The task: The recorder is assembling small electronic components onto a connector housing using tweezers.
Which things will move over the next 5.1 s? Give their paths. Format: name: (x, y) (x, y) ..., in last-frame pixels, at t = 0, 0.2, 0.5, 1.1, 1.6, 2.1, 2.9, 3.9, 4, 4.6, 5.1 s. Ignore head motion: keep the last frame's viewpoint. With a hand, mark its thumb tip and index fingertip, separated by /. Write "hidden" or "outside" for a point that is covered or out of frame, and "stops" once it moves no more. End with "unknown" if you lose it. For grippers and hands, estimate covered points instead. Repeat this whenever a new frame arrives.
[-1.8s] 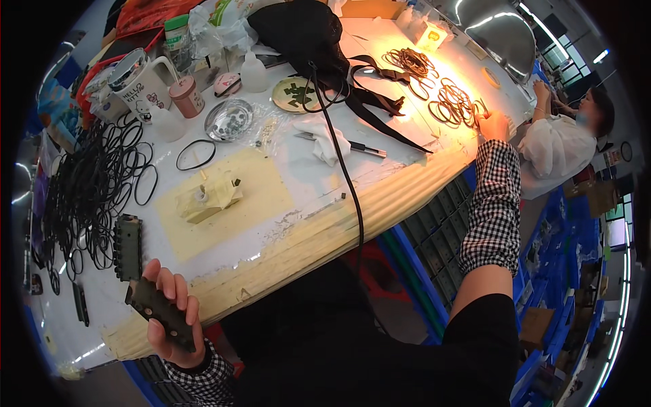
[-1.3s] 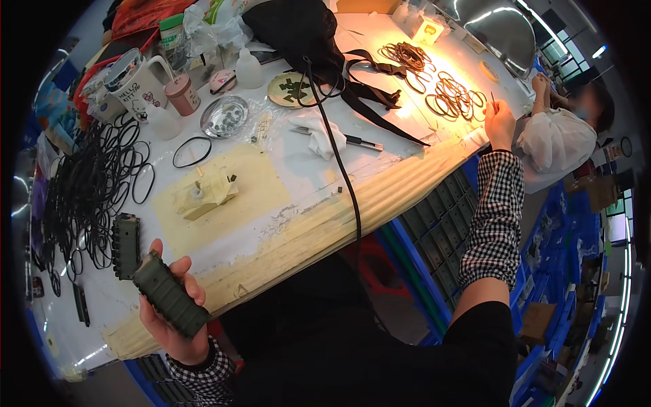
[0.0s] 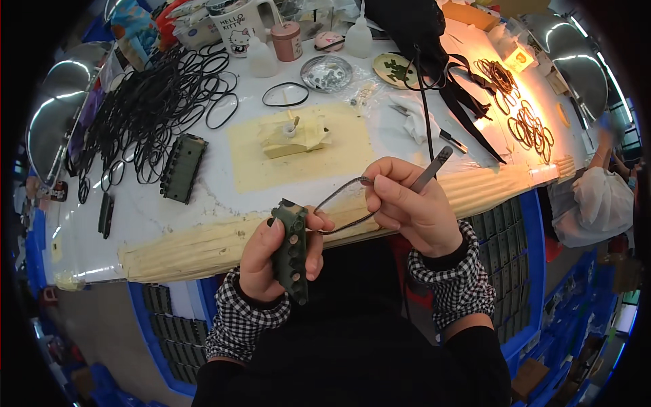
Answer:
green camouflage toy tank hull: (290, 250) (276, 251) (280, 254) (266, 248) (266, 249) (289, 256) (274, 263) (298, 232) stops
black rubber track loop: (343, 206) (330, 207) (330, 212) (317, 214) (323, 215) (323, 222) (338, 241) (330, 247) (326, 243) (318, 240) (316, 244)
metal tweezers: (427, 174) (422, 183) (420, 199) (378, 271) (396, 259) (375, 268) (402, 220) (389, 237) (390, 234) (384, 238) (377, 234)
left hand: (267, 219)/(317, 221) (247, 217)/(300, 213) (248, 225)/(304, 225) (235, 211)/(280, 203) (237, 213)/(285, 191) (262, 228)/(319, 195) (248, 236)/(311, 222) (296, 232)/(310, 212) (298, 231)/(308, 209) (296, 234)/(304, 207) (292, 230)/(296, 206)
right hand: (381, 179)/(365, 180) (369, 190)/(352, 178) (360, 201)/(352, 178) (337, 233)/(336, 223) (342, 234)/(344, 220) (332, 236)/(336, 218) (347, 213)/(344, 208) (334, 220)/(334, 215) (334, 219)/(336, 215) (330, 220)/(331, 213) (328, 231)/(330, 222)

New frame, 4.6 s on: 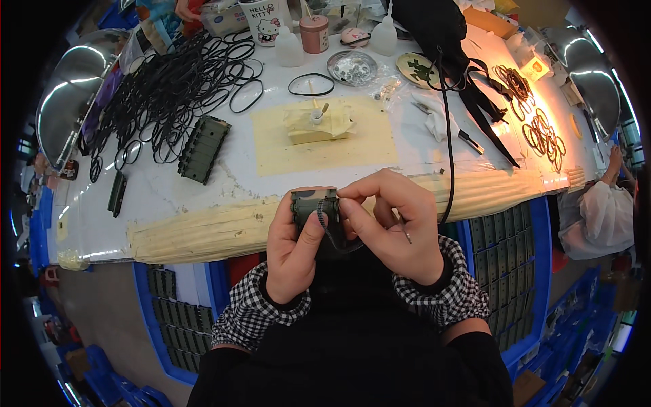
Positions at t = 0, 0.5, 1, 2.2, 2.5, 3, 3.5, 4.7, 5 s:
green camouflage toy tank hull: (314, 214) (313, 216) (308, 214) (312, 219) (309, 218) (309, 220) (315, 220) (308, 225) (292, 224)
black rubber track loop: (339, 226) (335, 230) (331, 223) (323, 224) (322, 224) (321, 225) (333, 226) (324, 232) (301, 229)
metal tweezers: (404, 228) (396, 224) (395, 225) (393, 248) (378, 265) (376, 263) (398, 259) (418, 246) (460, 27)
left hand: (317, 218)/(326, 193) (312, 215)/(318, 192) (304, 214)/(313, 191) (291, 208)/(317, 194) (294, 211)/(313, 193) (294, 212)/(313, 193) (312, 217)/(321, 198) (303, 218)/(318, 207) (279, 212)/(296, 203)
right hand: (352, 207)/(354, 199) (349, 218)/(351, 209) (341, 212)/(336, 196) (341, 218)/(328, 192) (342, 223)/(330, 196) (340, 226)/(328, 201) (353, 222)/(338, 199) (367, 217)/(360, 189) (442, 27)/(434, 20)

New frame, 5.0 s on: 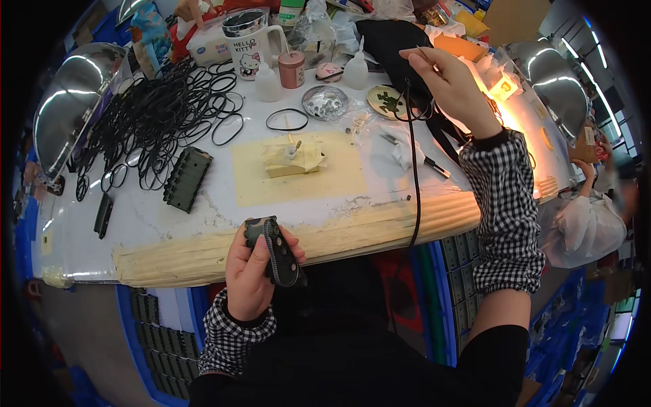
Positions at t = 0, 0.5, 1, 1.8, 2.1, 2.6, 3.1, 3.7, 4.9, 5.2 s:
green camouflage toy tank hull: (273, 249) (276, 248) (277, 248) (277, 250) (277, 250) (276, 246) (280, 252) (284, 259) (279, 258) (278, 257)
black rubber track loop: (281, 253) (283, 250) (285, 252) (285, 254) (285, 255) (292, 250) (296, 257) (301, 265) (295, 261) (294, 260)
metal tweezers: (429, 60) (411, 46) (428, 50) (441, 57) (437, 79) (410, 173) (414, 39) hidden hidden hidden
black bag with straps: (397, 55) (399, 54) (409, 56) (419, 59) (414, 59) (409, 49) (421, 59) (403, 60) stops
left hand: (260, 238)/(276, 230) (263, 234)/(279, 226) (265, 237)/(282, 230) (265, 239)/(283, 231) (265, 239)/(283, 231) (274, 240)/(285, 222) unknown
right hand: (412, 62)/(406, 54) (396, 56)/(415, 35) (415, 56)/(442, 51) (425, 56)/(458, 58) (409, 47)/(423, 41) (371, 161)/(375, 144) (410, 42)/(404, 29) (402, 42)/(378, 28) (400, 44)/(377, 29) (394, 36)/(383, 24)

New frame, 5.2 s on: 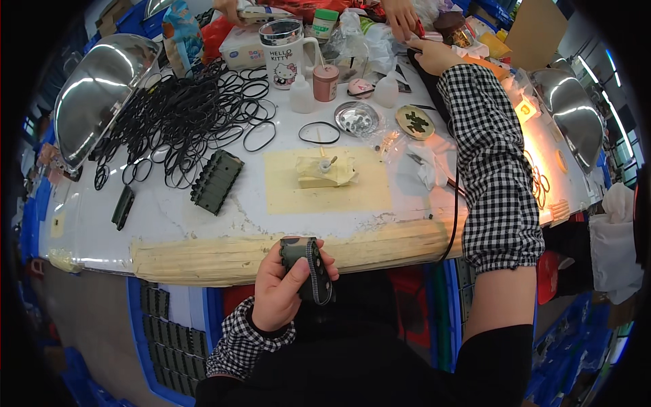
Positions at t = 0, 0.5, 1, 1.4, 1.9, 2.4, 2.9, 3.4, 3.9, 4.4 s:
green camouflage toy tank hull: (304, 267) (305, 258) (297, 261) (271, 224) (279, 229) (280, 221) (284, 225) (282, 233) (287, 234) (275, 237)
black rubber track loop: (319, 271) (317, 262) (310, 263) (295, 222) (301, 220) (300, 216) (308, 224) (306, 232) (310, 232) (295, 236)
metal tweezers: hidden (481, 162) (444, 264) (401, 261) (365, 252) (366, 230) (363, 234) (358, 238) (361, 234) (337, 273)
left hand: (302, 261)/(315, 242) (300, 250)/(313, 234) (293, 254)/(305, 235) (283, 227)/(277, 198) (294, 221)/(281, 200) (295, 216)/(283, 195) (300, 226)/(292, 202) (292, 236)/(291, 209) (298, 235)/(292, 209) (284, 230)/(295, 216)
right hand: (419, 55)/(409, 42) (448, 145)/(441, 137) (392, 246)/(385, 229) (335, 233)/(340, 221) (300, 225)/(302, 206) (302, 217)/(309, 217) (310, 221)/(320, 225) (308, 229)/(316, 232) (310, 226)/(319, 232) (295, 243)/(311, 244)

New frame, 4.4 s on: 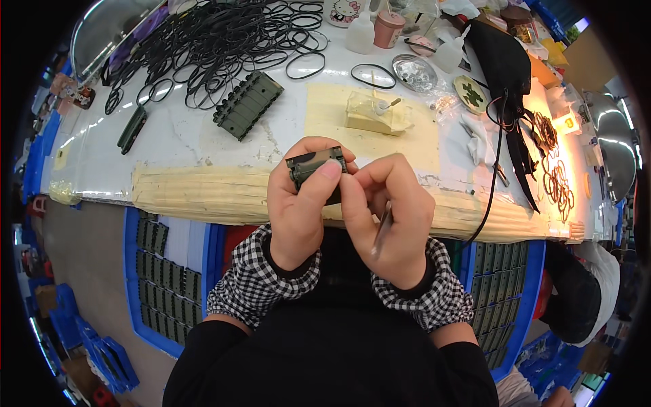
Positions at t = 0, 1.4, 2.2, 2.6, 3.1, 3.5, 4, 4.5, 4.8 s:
black rubber track loop: (341, 175) (316, 178) (325, 176) (320, 175) (317, 172) (320, 174) (313, 176) stops
metal tweezers: (382, 229) (380, 269) (373, 270) (374, 274) (388, 260) (385, 242) (395, 252) (382, 269) (388, 270)
left hand: (330, 164)/(344, 153) (276, 142)/(299, 146) (289, 138)/(314, 140) (285, 134)/(306, 134) (284, 133)/(305, 134) (288, 144)/(311, 144) (274, 146)/(298, 146) (265, 147)/(292, 145) (275, 146)/(298, 145)
right hand: (339, 184)/(360, 188) (345, 222)/(346, 210) (359, 228)/(359, 218) (351, 225)/(354, 217) (344, 221)/(350, 211) (342, 220)/(352, 212) (345, 225)/(354, 211) stops

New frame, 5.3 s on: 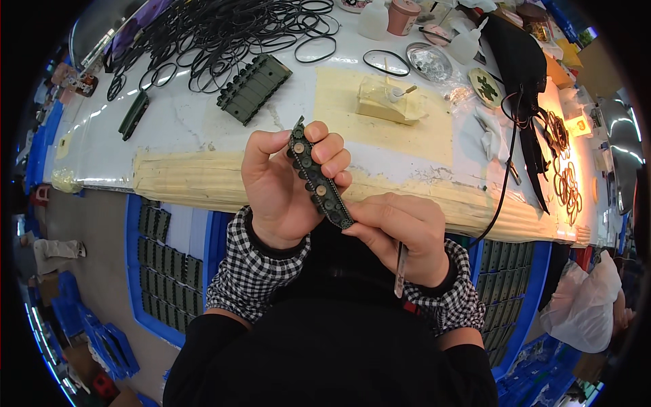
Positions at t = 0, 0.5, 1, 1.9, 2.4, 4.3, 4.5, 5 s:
green camouflage toy tank hull: (317, 175) (314, 172) (311, 181) (342, 195) (330, 178) hidden (332, 177) (331, 174)
black rubber track loop: (318, 177) (329, 174) (338, 174) (345, 197) (330, 180) hidden (333, 179) (332, 177)
metal tweezers: (401, 267) (422, 242) (418, 230) (506, 260) (571, 259) (476, 150) (478, 152) hidden
translucent glue squeeze bottle: (464, 46) (464, 46) (464, 46) (464, 46) (464, 46) (467, 108) (468, 110) (479, 59)
left hand: (280, 131)/(305, 138) (292, 160)/(320, 154) (336, 187)/(332, 165) (314, 150)/(350, 155) (303, 132)/(333, 133) unknown
right hand: (350, 230)/(351, 208) (369, 206)/(373, 187) (350, 189)/(356, 183) outside/(477, 391) (510, 165)/(524, 161) (478, 128)/(465, 88) (479, 131)/(469, 93) (475, 65)/(488, 56)

